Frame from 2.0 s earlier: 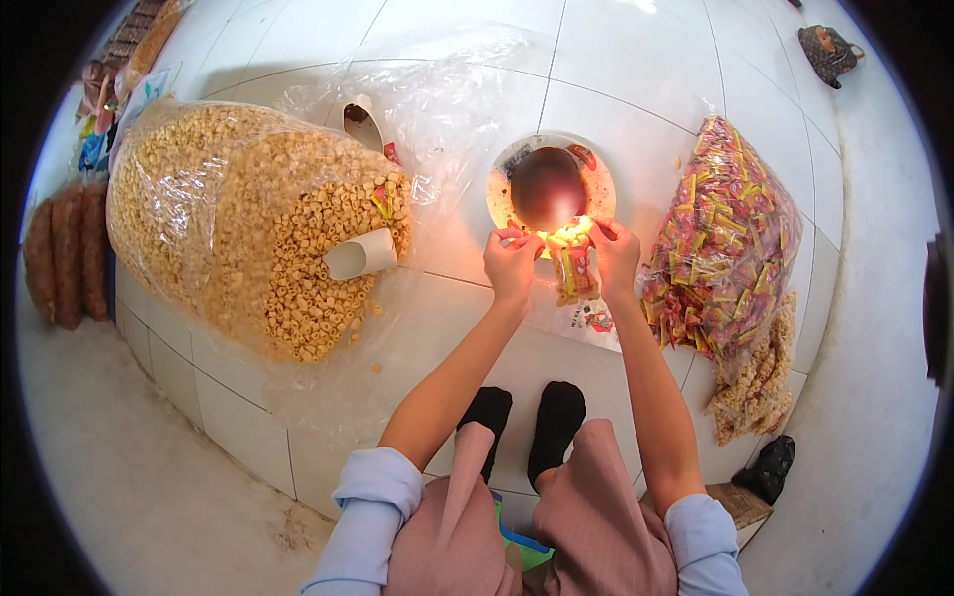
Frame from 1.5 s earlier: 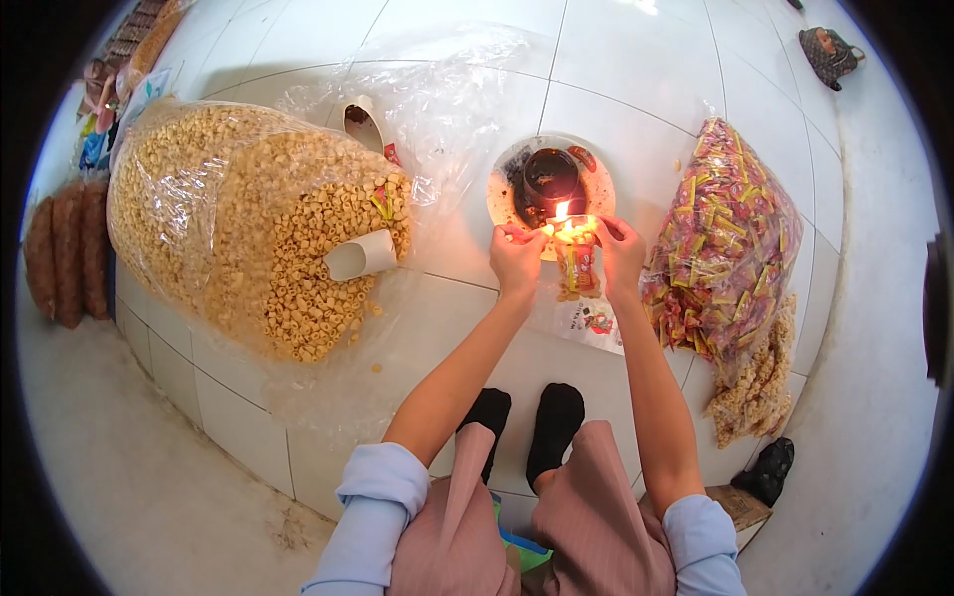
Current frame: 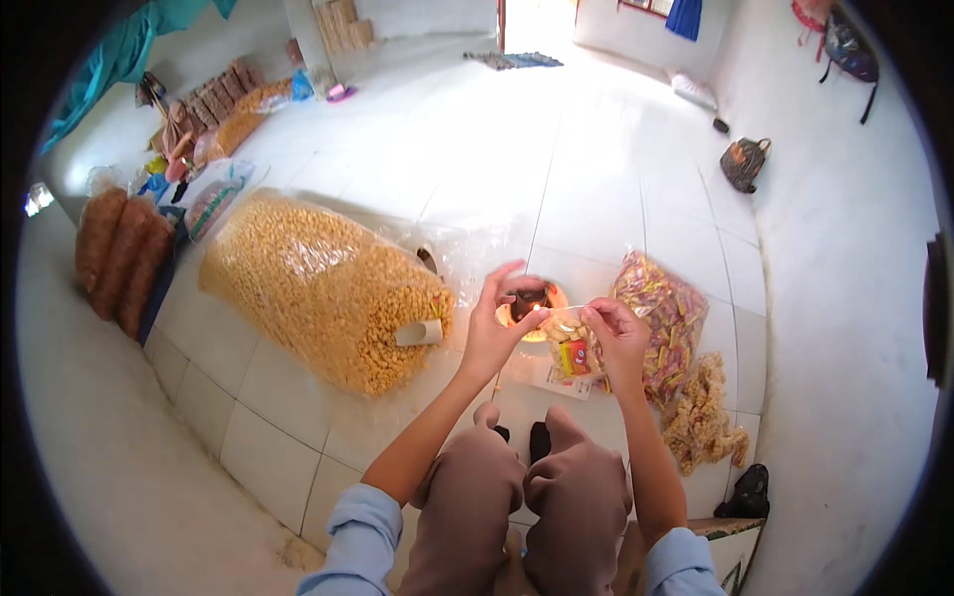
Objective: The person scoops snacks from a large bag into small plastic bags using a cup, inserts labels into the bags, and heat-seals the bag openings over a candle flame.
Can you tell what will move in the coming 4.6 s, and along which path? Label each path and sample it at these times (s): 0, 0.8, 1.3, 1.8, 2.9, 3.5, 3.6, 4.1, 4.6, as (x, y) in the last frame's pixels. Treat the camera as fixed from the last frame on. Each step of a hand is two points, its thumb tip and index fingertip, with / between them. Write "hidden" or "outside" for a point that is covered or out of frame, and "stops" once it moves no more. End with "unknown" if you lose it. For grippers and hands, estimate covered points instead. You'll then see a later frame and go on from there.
small clear plastic snack bag: (571, 343) (584, 342) (689, 347) (702, 430) hidden hidden hidden hidden hidden
small clear plastic snack bag: hidden hidden hidden hidden hidden (520, 376) (518, 370) (520, 365) (534, 322)
left hand: (547, 311)/(520, 263) (583, 294)/(578, 286) (679, 306)/(677, 310) (713, 423)/(707, 410) (491, 425)/(484, 426) (501, 377)/(502, 374) (502, 366)/(501, 364) (505, 357)/(502, 351) (503, 305)/(517, 302)
right hand: (585, 313)/(588, 306) (603, 294)/(599, 286) (714, 333)/(706, 324) (712, 422)/(705, 427) (641, 456)/(640, 464) (535, 378)/(543, 376) (528, 376)/(538, 371) (526, 377)/(539, 369) (558, 312)/(553, 304)

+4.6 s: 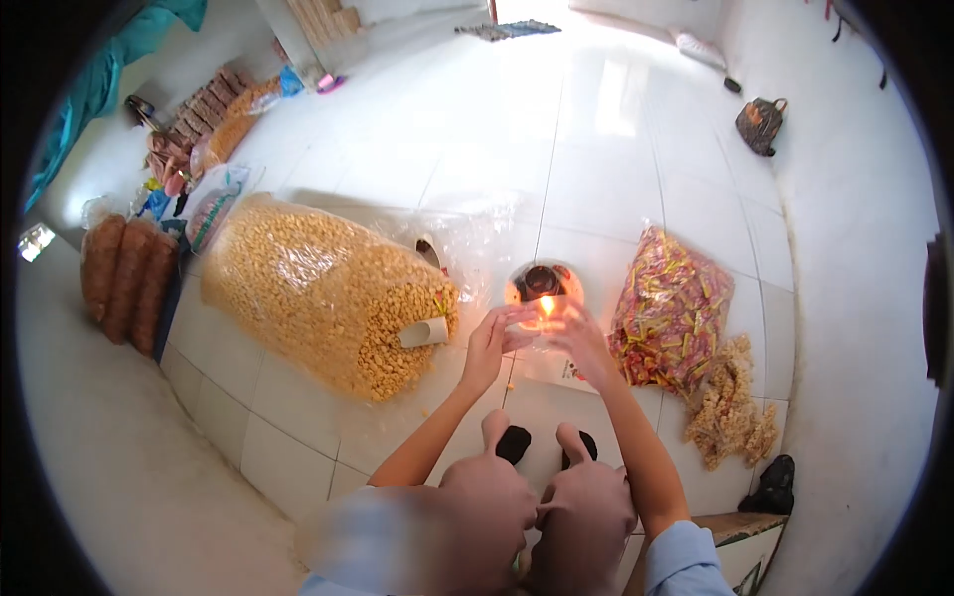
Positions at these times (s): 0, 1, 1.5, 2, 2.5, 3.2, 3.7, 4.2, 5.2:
small clear plastic snack bag: (538, 328) (563, 296) (544, 312) (543, 323) (545, 309) (497, 352) (435, 357) (382, 362) (382, 368)
left hand: (500, 314)/(518, 307) (518, 283)/(517, 275) (514, 291)/(510, 283) (500, 298)/(502, 293) (444, 295)/(425, 267) (507, 363)/(493, 340) (440, 363)/(429, 343) (396, 363)/(382, 357) (391, 368)/(375, 361)
right hand: (565, 316)/(561, 302) (625, 284)/(645, 268) (599, 295)/(602, 286) (597, 311)/(585, 293) (601, 312)/(593, 291) (508, 350)/(503, 338) (446, 352)/(437, 341) (429, 342)/(428, 325) (413, 344)/(401, 317)

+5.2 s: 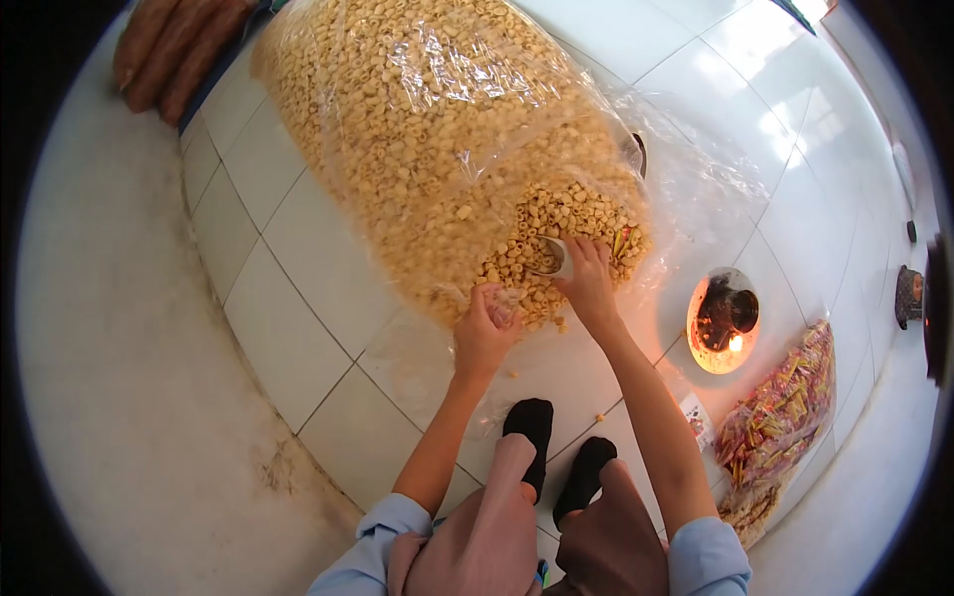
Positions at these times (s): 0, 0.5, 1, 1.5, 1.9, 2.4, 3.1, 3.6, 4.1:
small clear plastic snack bag: (502, 307) (532, 288) (550, 279) (549, 281) (557, 275) (549, 272) (536, 256) (533, 272) (541, 273)
white plastic scoop cup: (556, 258) (592, 234) (610, 248) (606, 257) (605, 254) (605, 247) (608, 233) (574, 254) (566, 246)
left hand: (518, 316)/(497, 290) (544, 305)/(526, 258) (558, 297)/(546, 247) (550, 295)/(548, 249) (563, 291)/(549, 243) (559, 284)/(547, 228) (555, 277)/(517, 219) (556, 281)/(518, 221) (565, 299)/(519, 212)
right hand: (557, 283)/(567, 237) (613, 270)/(619, 211) (637, 278)/(628, 218) (637, 274)/(622, 223) (641, 269)/(617, 223) (653, 262)/(621, 214) (649, 260)/(631, 202) (588, 276)/(601, 236) (569, 271)/(568, 261)

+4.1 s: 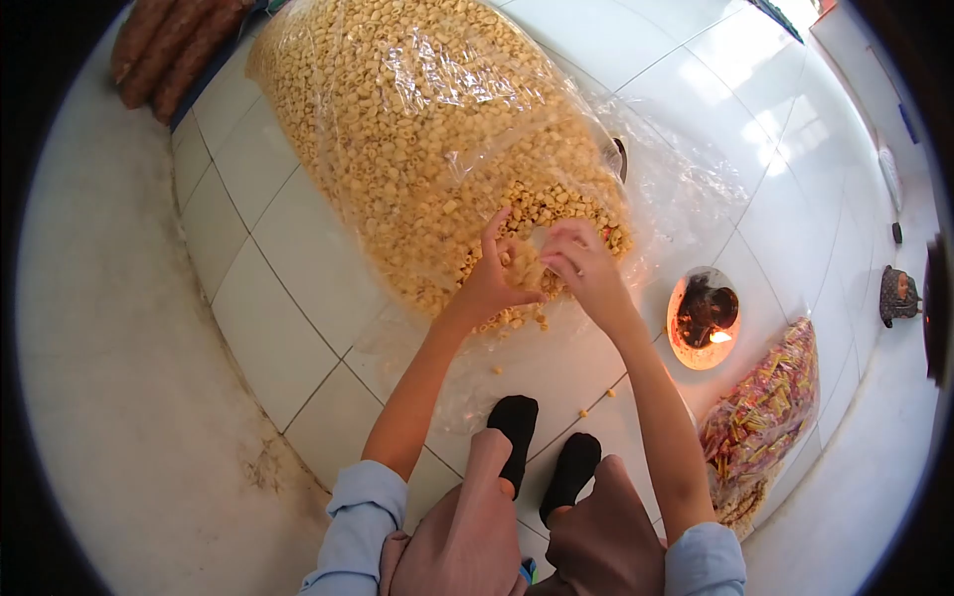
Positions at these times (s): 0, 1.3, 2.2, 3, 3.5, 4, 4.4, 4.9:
small clear plastic snack bag: (523, 267) (493, 261) (509, 273) (518, 263) (515, 263) (649, 333) hidden hidden
white plastic scoop cup: (547, 241) (564, 257) (581, 245) (589, 236) (564, 257) stops
left hand: (547, 292)/(503, 210) (522, 279)/(504, 248) (530, 283)/(503, 265) (541, 283)/(507, 247) (528, 279)/(516, 251) (659, 356)/(647, 300) unknown
right hand: (551, 265)/(550, 255) (581, 271)/(593, 241) (602, 275)/(610, 233) (631, 267)/(609, 209) (579, 259)/(586, 237) (700, 388)/(719, 343) unknown

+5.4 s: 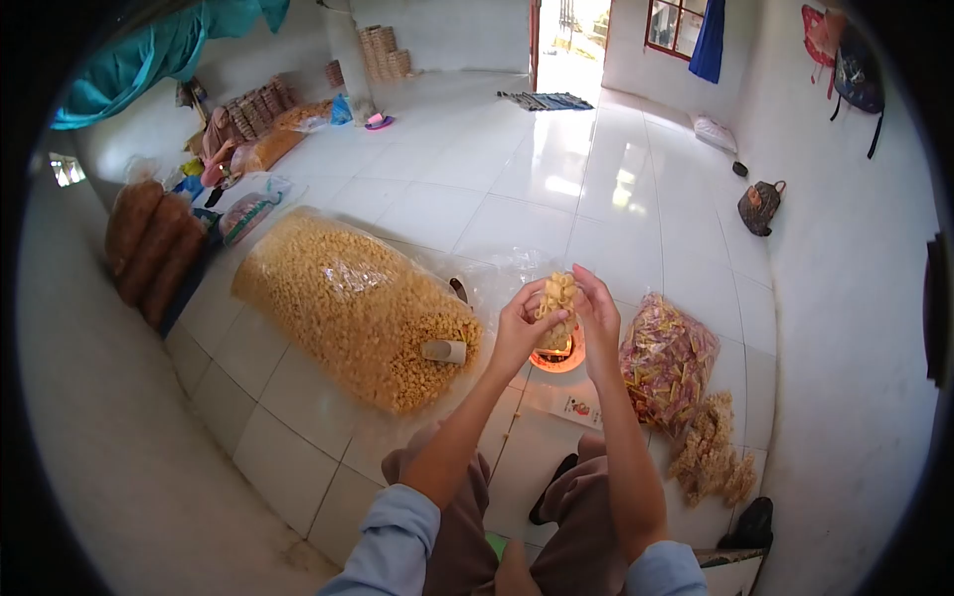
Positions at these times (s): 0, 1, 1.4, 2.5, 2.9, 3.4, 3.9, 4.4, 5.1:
small clear plastic snack bag: (556, 311) (648, 383) (607, 408) (671, 350) (658, 369) (643, 363) (631, 371) (596, 336) (587, 343)
red and yellow label sachet: hidden hidden (634, 397) (723, 351) (680, 354) (661, 355) hidden hidden hidden
left hand: (563, 311)/(555, 281) (656, 400)/(657, 371) (616, 417)/(611, 407) (679, 370)/(678, 326) (669, 383)/(659, 338) (657, 383)/(647, 346) (641, 355)/(643, 336) (592, 322)/(599, 314) (594, 320)/(592, 301)
right hand: (576, 286)/(576, 268) (660, 376)/(660, 374) (638, 402)/(640, 397) (736, 366)/(742, 356) (693, 369)/(694, 352) (669, 354)/(661, 344) (655, 348)/(662, 337) (590, 356)/(601, 327) (606, 320)/(608, 308)

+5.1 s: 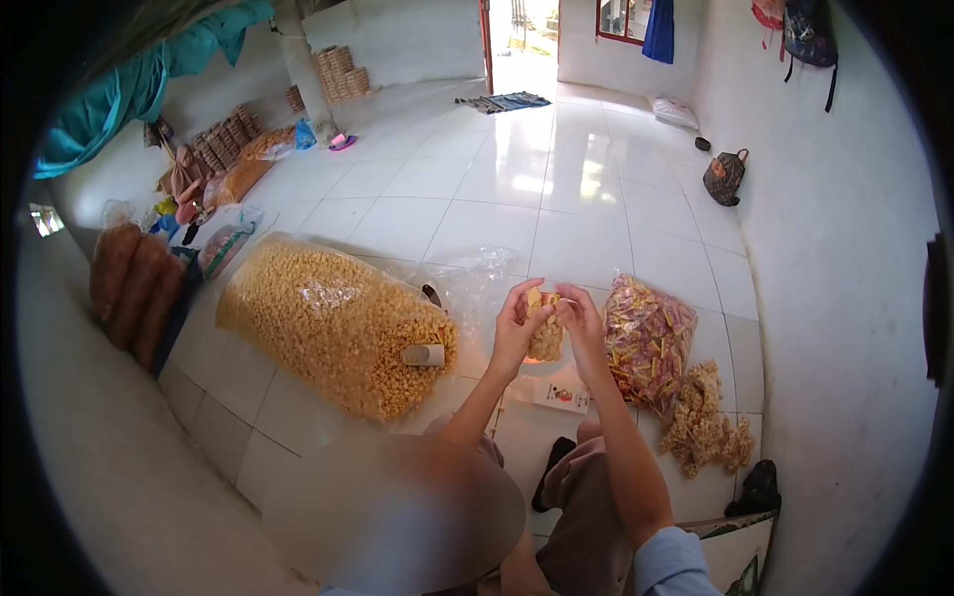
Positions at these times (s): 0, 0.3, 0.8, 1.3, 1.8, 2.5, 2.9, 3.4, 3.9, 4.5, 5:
left hand: (547, 303)/(545, 285) (541, 299)/(545, 293) (557, 303)/(559, 302) (542, 302)/(546, 305) (535, 300)/(538, 300) (530, 299)/(525, 295) (529, 309)/(525, 306) (524, 312)/(523, 303) (532, 313)/(518, 304) (532, 305)/(529, 301) (530, 304)/(529, 302)
right hand: (558, 301)/(561, 290) (561, 301)/(558, 295) (570, 299)/(570, 300) (572, 301)/(571, 301) (561, 306)/(562, 306) (572, 308)/(574, 306) (570, 311)/(572, 305) (566, 317)/(567, 308) (533, 331)/(546, 312) (550, 317)/(549, 310) (560, 308)/(558, 303)

